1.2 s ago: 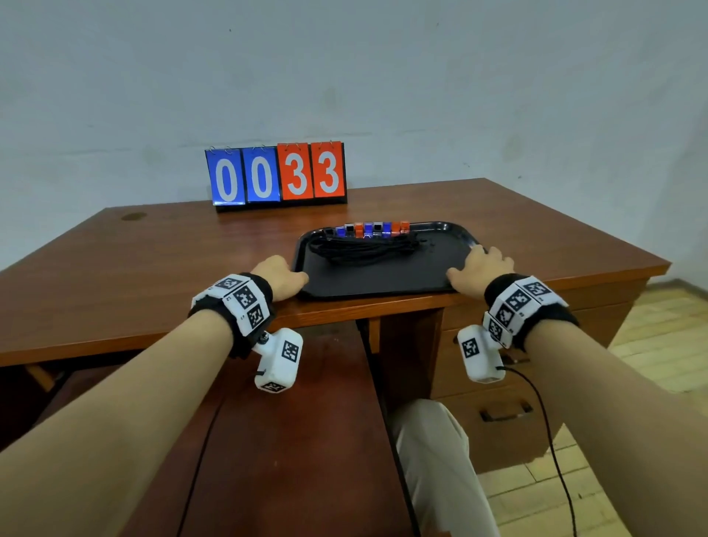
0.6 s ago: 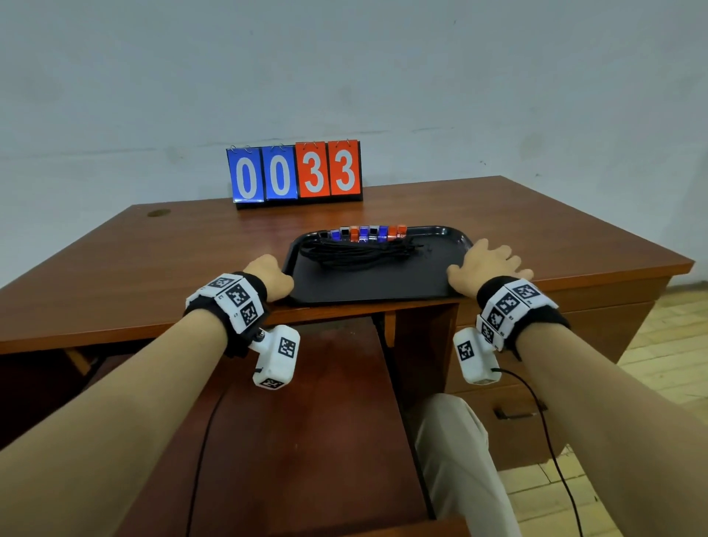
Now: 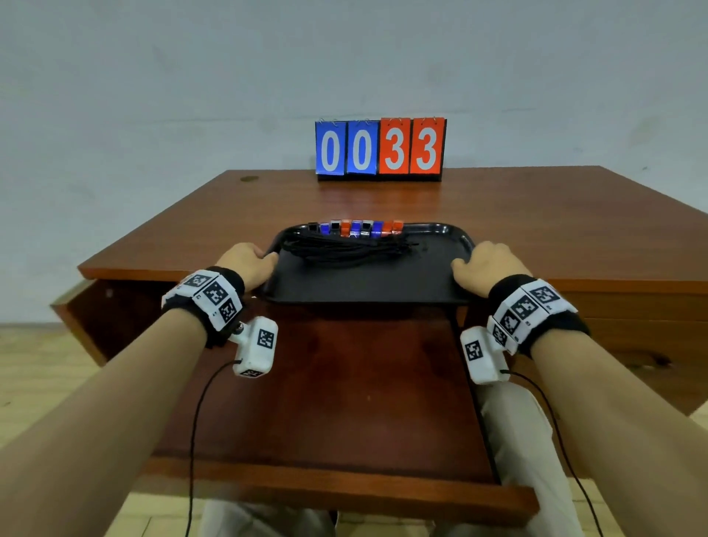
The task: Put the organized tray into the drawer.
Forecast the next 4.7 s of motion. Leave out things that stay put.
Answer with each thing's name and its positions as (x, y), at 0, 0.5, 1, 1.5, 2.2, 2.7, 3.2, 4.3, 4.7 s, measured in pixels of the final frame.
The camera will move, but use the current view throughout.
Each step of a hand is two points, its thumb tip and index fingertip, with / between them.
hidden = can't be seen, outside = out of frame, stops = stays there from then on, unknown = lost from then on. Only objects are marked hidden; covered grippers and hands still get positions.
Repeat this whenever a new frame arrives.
black tray with whistles: (368, 266) (317, 291) (303, 319) (293, 348) (310, 358) (315, 354) (318, 350) (312, 361) (317, 349)
left hand: (276, 253)/(264, 275) (210, 268)/(207, 290) (182, 293)/(178, 313) (171, 321)/(165, 341) (200, 334)/(193, 359) (221, 331)/(209, 341) (232, 335)/(218, 344) (220, 363)/(205, 340) (234, 348)/(218, 326)
right hand: (454, 261)/(475, 272) (415, 270)/(433, 287) (415, 293)/(428, 307) (406, 314)/(418, 324) (418, 335)/(423, 347) (412, 335)/(419, 348) (415, 330)/(422, 335) (401, 346)/(423, 342) (397, 343)/(416, 331)

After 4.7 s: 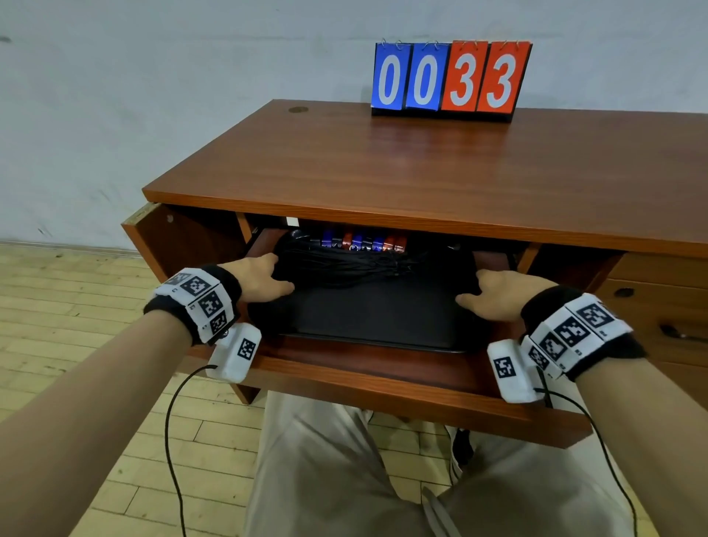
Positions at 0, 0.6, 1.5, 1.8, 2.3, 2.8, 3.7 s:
black tray with whistles: (373, 290) (380, 269) (380, 270) (379, 261) (379, 253) (383, 245) hidden
wooden pull-out drawer: (374, 357) (374, 357) (380, 326) (380, 314) (380, 294) (381, 270) (382, 247)
left hand: (293, 281)/(274, 259) (318, 294)/(295, 257) (330, 350)/(326, 271) (337, 333)/(320, 275) (349, 298)/(317, 275) (357, 269)/(325, 265) (352, 256)/(345, 259)
right hand: (458, 291)/(475, 282) (463, 274)/(477, 252) (417, 358)/(423, 289) (418, 348)/(433, 292) (418, 308)/(438, 288) (417, 278)/(433, 266) (436, 261)/(443, 271)

